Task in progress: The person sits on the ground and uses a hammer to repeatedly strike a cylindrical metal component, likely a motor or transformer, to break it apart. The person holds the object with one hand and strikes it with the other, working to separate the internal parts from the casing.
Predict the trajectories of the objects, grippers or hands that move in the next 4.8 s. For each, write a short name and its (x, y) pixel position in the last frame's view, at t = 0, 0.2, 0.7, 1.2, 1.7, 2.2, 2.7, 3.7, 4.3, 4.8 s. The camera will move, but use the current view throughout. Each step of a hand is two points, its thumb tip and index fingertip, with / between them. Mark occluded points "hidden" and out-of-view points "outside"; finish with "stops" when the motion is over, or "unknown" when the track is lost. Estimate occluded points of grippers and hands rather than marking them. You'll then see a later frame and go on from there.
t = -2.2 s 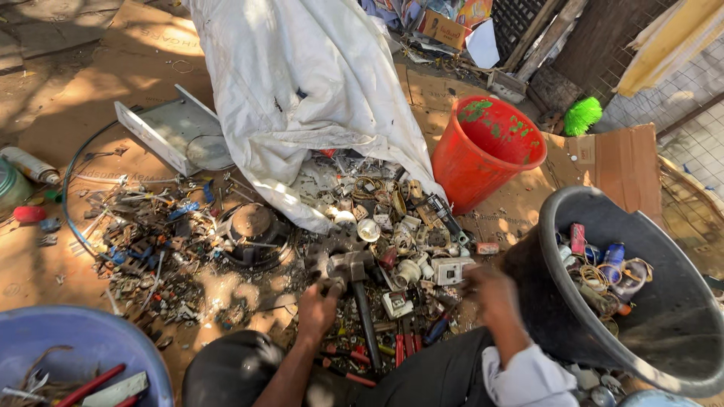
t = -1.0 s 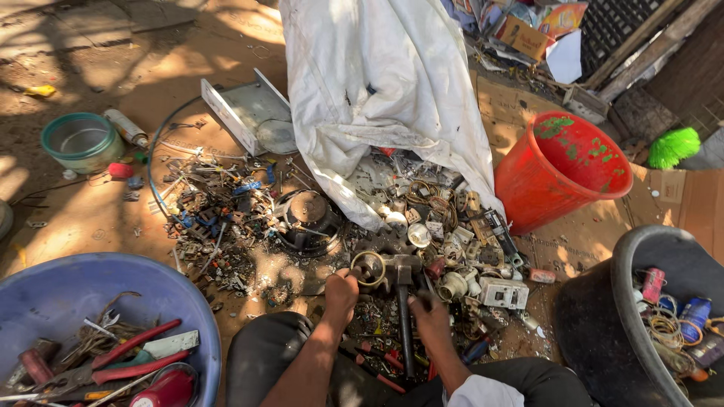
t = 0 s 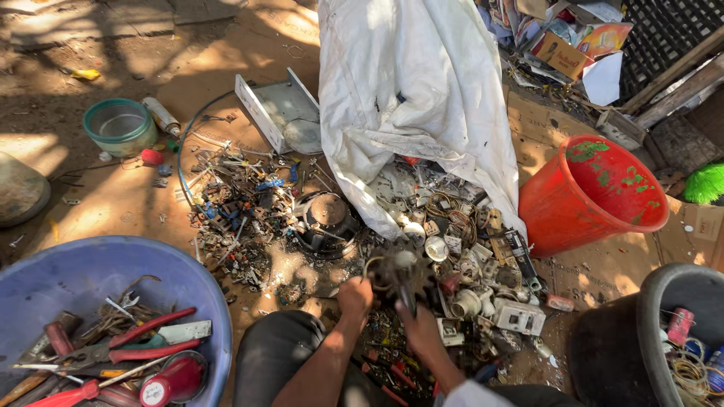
hammer with dark handle: (405, 288) (426, 284) (413, 283) (536, 313) (426, 282) (400, 286) (572, 339) (396, 293) (587, 341) (434, 290)
left hand: (370, 277)/(370, 287) (370, 275)/(363, 284) (369, 278)/(363, 288) (368, 275)/(361, 274) (367, 277)/(368, 273) (365, 276)/(358, 273) (366, 278)/(363, 270) (359, 280)/(359, 278) (366, 278)/(363, 270) (366, 272)/(361, 269)
right hand: (406, 303)/(412, 318) (417, 305)/(419, 327) (402, 304)/(407, 313) (475, 318)/(463, 312) (421, 306)/(418, 323) (411, 302)/(413, 308) (495, 331)/(476, 312) (399, 312)/(404, 321) (503, 348)/(482, 324) (427, 306)/(424, 321)

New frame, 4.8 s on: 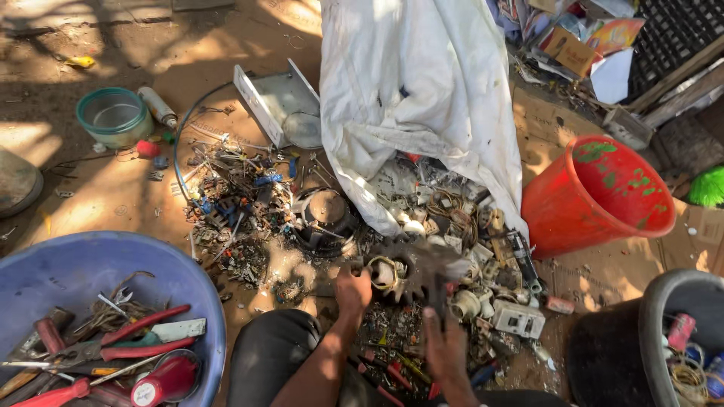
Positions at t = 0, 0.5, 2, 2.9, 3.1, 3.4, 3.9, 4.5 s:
hammer with dark handle: (436, 289) (404, 287) (510, 304) (578, 366) (403, 288) (437, 289) (395, 289) (441, 288)
left hand: (368, 269)/(362, 266) (359, 271)/(361, 266) (363, 282)/(362, 272) (369, 278)/(362, 268) (366, 279)/(358, 268) (367, 274)/(361, 271) (368, 283)/(364, 296) (364, 272)/(356, 291)
right hand: (429, 305)/(425, 320) (404, 311)/(410, 315) (471, 327)/(456, 322) (515, 361)/(497, 318) (409, 308)/(414, 322) (430, 315)/(421, 330) (396, 315)/(402, 330) (428, 309)/(425, 315)

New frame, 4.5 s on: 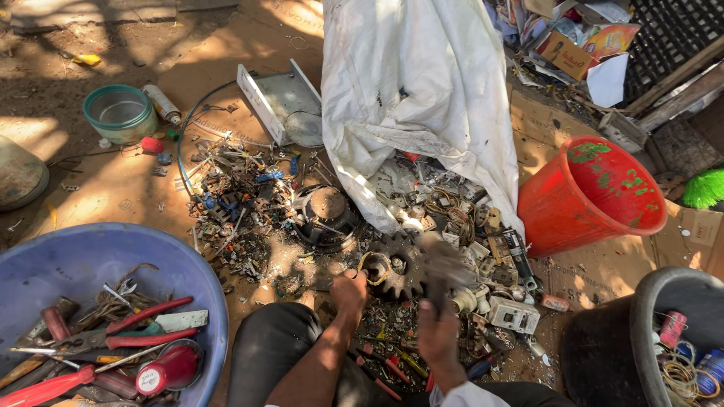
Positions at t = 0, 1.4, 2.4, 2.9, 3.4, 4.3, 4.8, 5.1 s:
hammer with dark handle: (439, 285) (414, 291) (422, 287) (422, 287) (422, 287) (422, 287) (413, 294) (510, 316)
cylindrical socket with wide brass ring: (374, 268) (366, 269) outside stops
dark cylindrical socket with metal ring: hidden hidden hidden hidden (474, 251) (414, 286) (383, 274) (385, 275)
left hand: (362, 269)/(354, 287) (361, 273)/(359, 272) (369, 292)/(364, 300) (378, 274)/(373, 286) (379, 273)/(375, 278) (403, 297)/(401, 295) (373, 275)/(374, 275) (373, 274)/(375, 275)
right hand: (426, 305)/(422, 311) (410, 304)/(406, 315) (620, 318)/(610, 319) (464, 246)/(469, 244) (483, 247)/(475, 245) (415, 302)/(410, 296) (411, 302)/(407, 312) (464, 331)/(449, 321)

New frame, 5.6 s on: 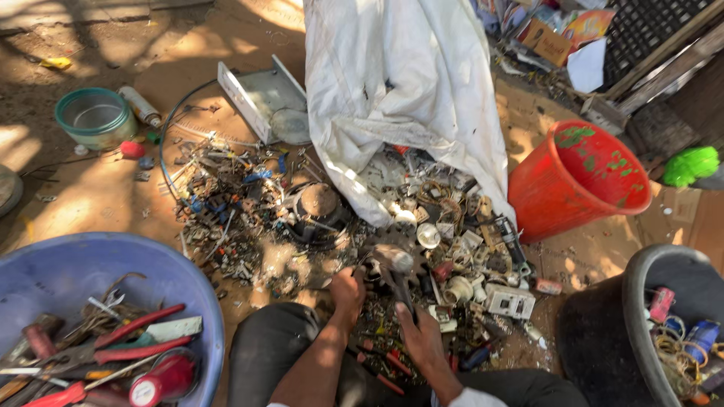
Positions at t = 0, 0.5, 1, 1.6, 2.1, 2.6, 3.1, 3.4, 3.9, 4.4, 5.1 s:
hammer with dark handle: (399, 285) (397, 284) (519, 319) (419, 299) stops
dark cylindrical socket with metal ring: (371, 269) (371, 275) (366, 276) (371, 276) (386, 297) (371, 287) (389, 301) (395, 313) hidden hidden hidden
left hand: (359, 275)/(361, 276) (358, 274)/(359, 276) (357, 270)/(360, 269) (358, 276)/(356, 280) (381, 293)/(383, 294) (360, 284)/(360, 280) (379, 293)/(379, 287) (387, 303)/(388, 300) (385, 282)/(380, 278) (381, 266)/(379, 286) (405, 284)/(409, 291)
right hand: (402, 305)/(405, 323) (401, 301)/(407, 313) (457, 315)/(442, 308) (421, 302)/(412, 322) (402, 308)/(399, 303) (402, 314)/(398, 311) (396, 313)/(392, 315) (412, 320)/(408, 315) (579, 310)/(569, 307) (459, 231)/(463, 229) (457, 287)/(447, 280)

